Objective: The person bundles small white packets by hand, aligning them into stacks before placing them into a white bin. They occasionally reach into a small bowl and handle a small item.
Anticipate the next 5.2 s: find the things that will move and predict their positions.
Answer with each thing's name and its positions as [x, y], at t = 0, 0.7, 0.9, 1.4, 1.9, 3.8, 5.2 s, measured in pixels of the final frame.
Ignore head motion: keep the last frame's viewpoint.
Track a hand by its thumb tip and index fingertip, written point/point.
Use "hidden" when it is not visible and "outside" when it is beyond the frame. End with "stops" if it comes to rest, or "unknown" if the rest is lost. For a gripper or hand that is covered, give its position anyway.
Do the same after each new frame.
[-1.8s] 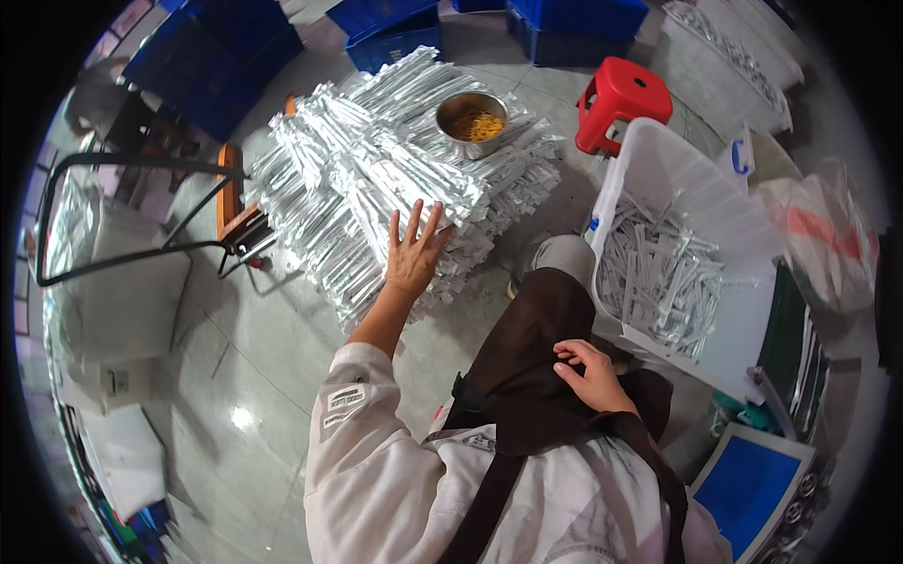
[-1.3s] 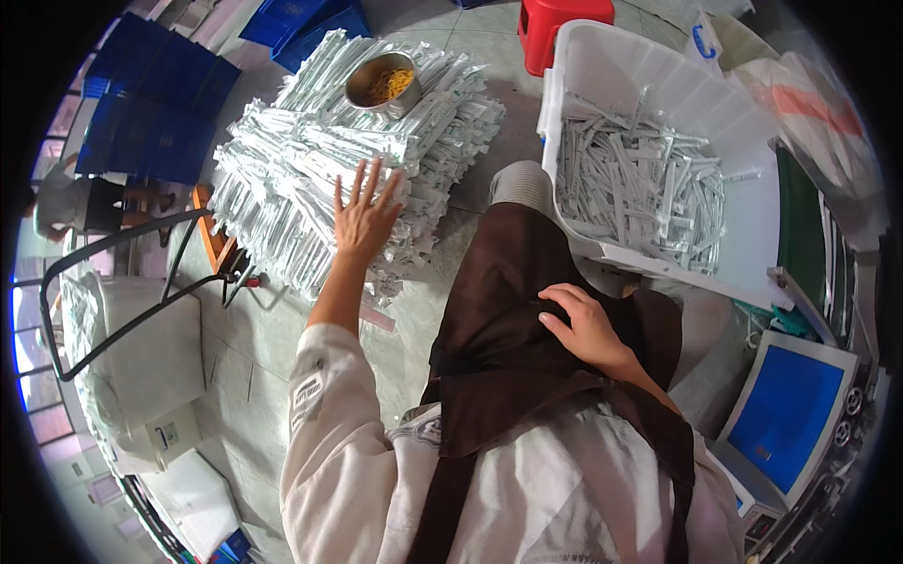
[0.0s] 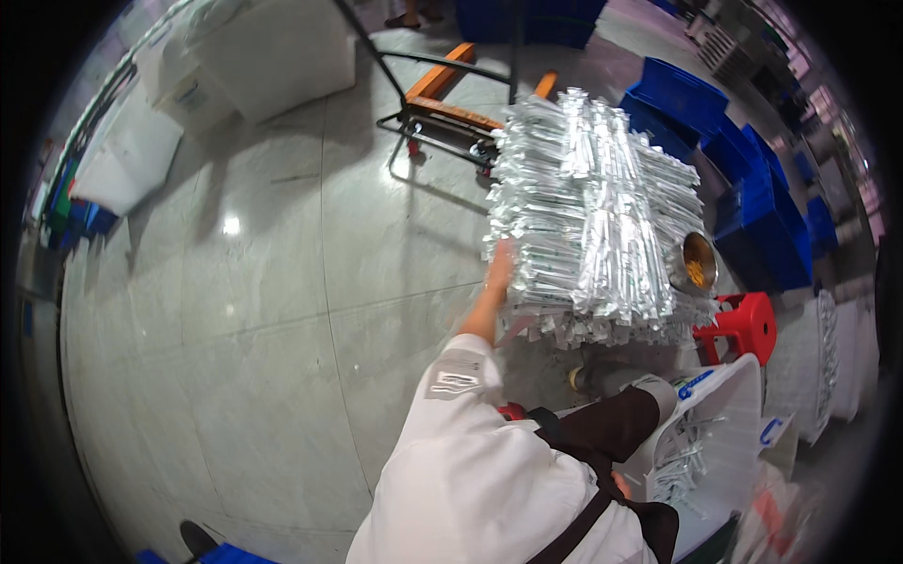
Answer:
left hand: [485, 240]/[494, 237] [500, 226]/[487, 213] [601, 242]/[612, 226] [755, 469]/[783, 443] unknown
right hand: [596, 479]/[606, 470] [634, 483]/[641, 470] [621, 501]/[628, 491] [597, 505]/[602, 501] [600, 512]/[605, 507] [598, 482]/[598, 472] [636, 401]/[643, 405]

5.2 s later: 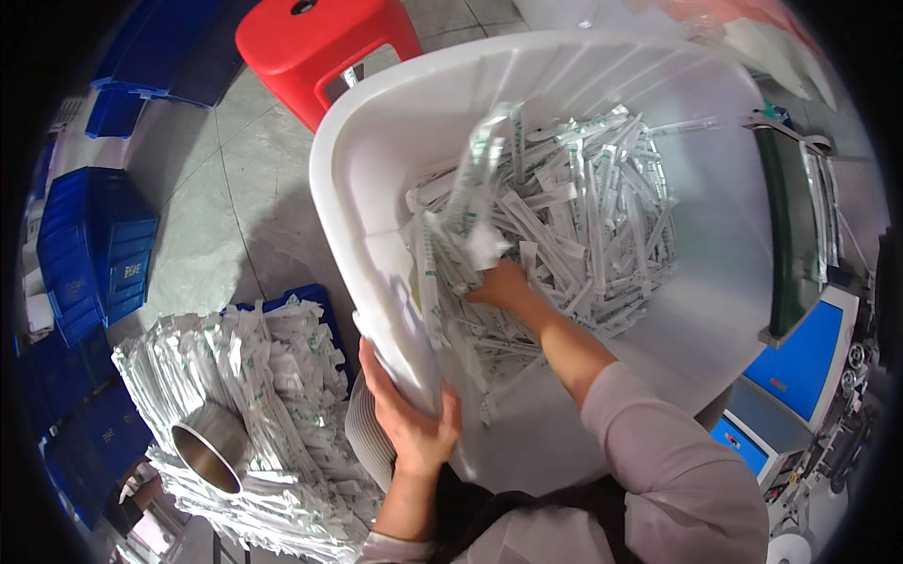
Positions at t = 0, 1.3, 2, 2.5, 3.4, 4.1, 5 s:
bundle of white packets: [473, 226] [484, 278] [446, 486] [507, 434] [584, 526] [525, 473] [587, 498]
left hand: [444, 385]/[360, 348] [567, 379]/[543, 319] [545, 473]/[536, 409] [542, 456]/[543, 394] [505, 345]/[582, 264] [535, 476]/[546, 420] [573, 521]/[628, 452]
right hand: [469, 302]/[479, 258] [558, 378]/[584, 301] [657, 436]/[702, 315] unknown

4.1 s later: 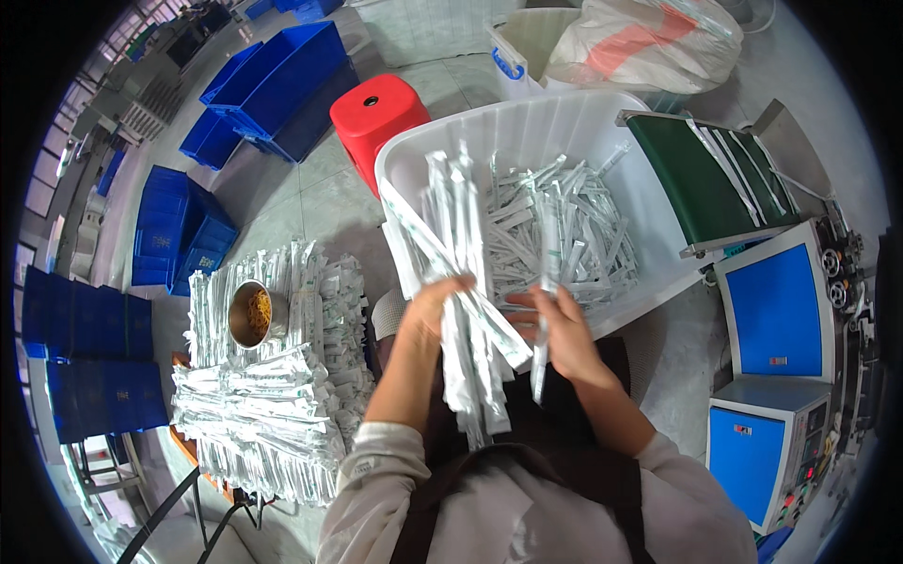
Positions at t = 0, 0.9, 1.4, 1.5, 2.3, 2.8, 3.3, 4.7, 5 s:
bundle of white packets: [463, 296] [504, 304] [512, 351] [510, 351] [471, 355] [491, 343] [452, 348] [340, 399] [365, 382]
left hand: [462, 276]/[473, 258] [486, 298]/[535, 284] [480, 296]/[542, 301] [494, 313]/[536, 306] [451, 332]/[492, 313] [479, 355]/[533, 333] [455, 345]/[470, 319] [348, 405]/[353, 381] [370, 380]/[373, 359]
right hand: [541, 297]/[528, 291] [495, 204]/[479, 183] [467, 276]/[462, 277] [471, 263]/[465, 244] [484, 362]/[485, 339] [453, 296]/[449, 297] [491, 220]/[485, 240] [263, 321]/[265, 320] [363, 358]/[359, 345]

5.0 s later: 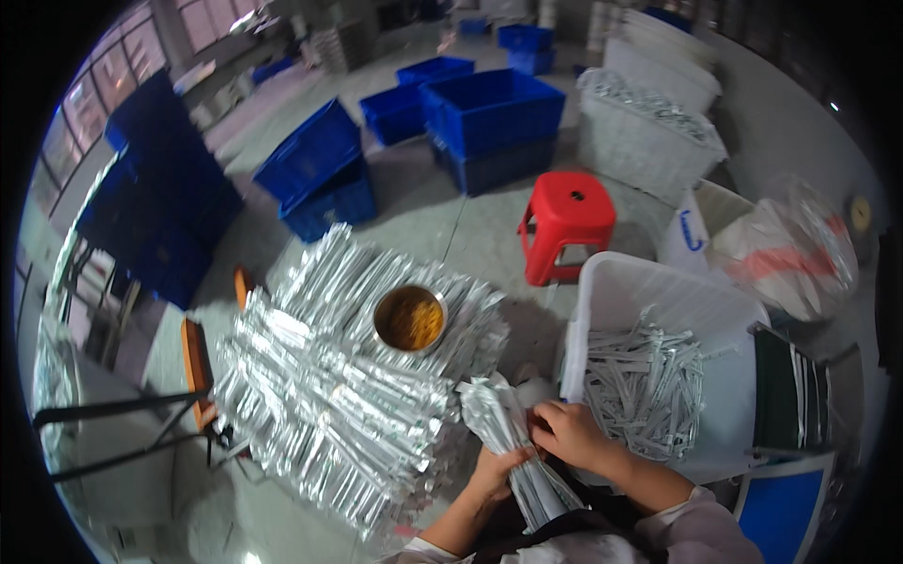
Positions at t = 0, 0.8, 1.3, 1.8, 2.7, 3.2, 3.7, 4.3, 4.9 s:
bundle of white packets: [514, 448] [607, 465] [651, 488] [649, 509] [226, 384] hidden hidden hidden hidden
left hand: [527, 451]/[529, 432] [604, 473]/[621, 465] [667, 496]/[667, 491] [672, 513]/[676, 503] [265, 408]/[229, 405] [242, 403]/[230, 400] [621, 350]/[618, 331] [612, 377]/[614, 357] [618, 388]/[622, 368]
right hand: [531, 429]/[533, 417] [656, 448]/[659, 434] [695, 455]/[700, 419] [690, 478]/[680, 463] [599, 434]/[599, 415] [604, 447]/[609, 430] [632, 412]/[658, 414] [615, 398]/[648, 392] [618, 406]/[642, 400]

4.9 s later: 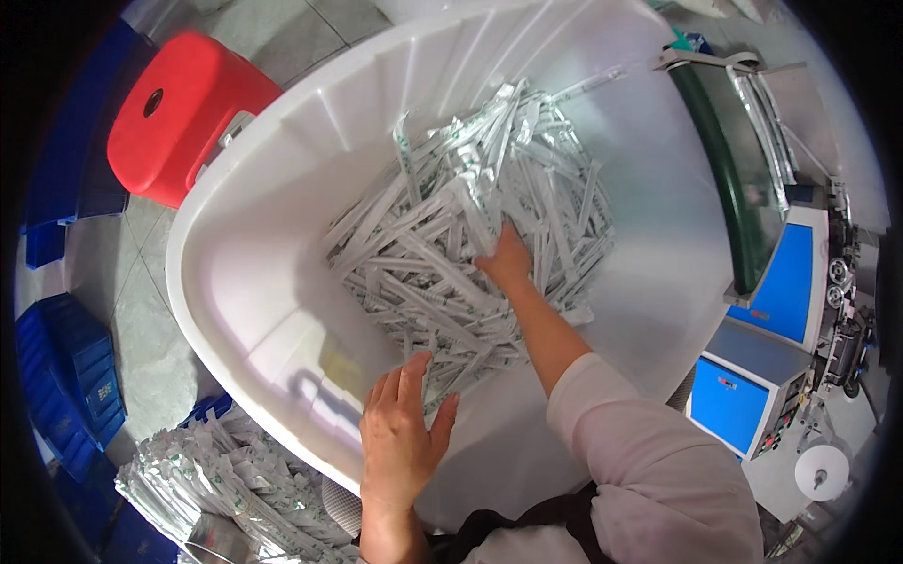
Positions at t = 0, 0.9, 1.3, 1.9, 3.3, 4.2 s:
bundle of white packets: [487, 204] [583, 226] [553, 335] outside outside outside
left hand: [448, 400]/[427, 360] [537, 386]/[486, 327] [605, 397]/[588, 354] outside outside/[543, 543] outside/[582, 499]
right hand: [478, 260]/[506, 223] [563, 296]/[575, 257] [541, 414]/[585, 331] [567, 538]/[508, 476] outside/[492, 546] outside/[463, 552]

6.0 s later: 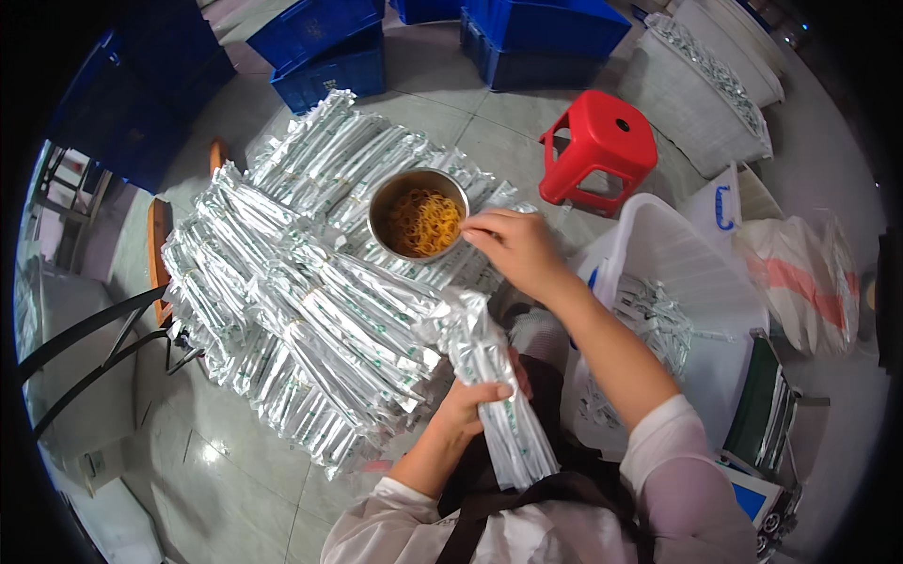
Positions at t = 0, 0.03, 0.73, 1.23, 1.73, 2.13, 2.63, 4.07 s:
bundle of white packets: [497, 388] [495, 394] [503, 394] [631, 435] [631, 439] [619, 501] [627, 443] hidden
left hand: [503, 394]/[515, 358] [499, 398]/[510, 361] [517, 396]/[510, 357] [623, 457]/[641, 424] [628, 445]/[644, 424] [647, 506]/[668, 477] [620, 481]/[619, 445] [619, 317]/[626, 297]
right hand: [469, 235]/[467, 226] [459, 226]/[458, 222] [503, 287]/[511, 286] [684, 344]/[683, 346] [664, 427]/[706, 374] [666, 488]/[667, 469] [654, 443]/[631, 401] [617, 380]/[622, 378]

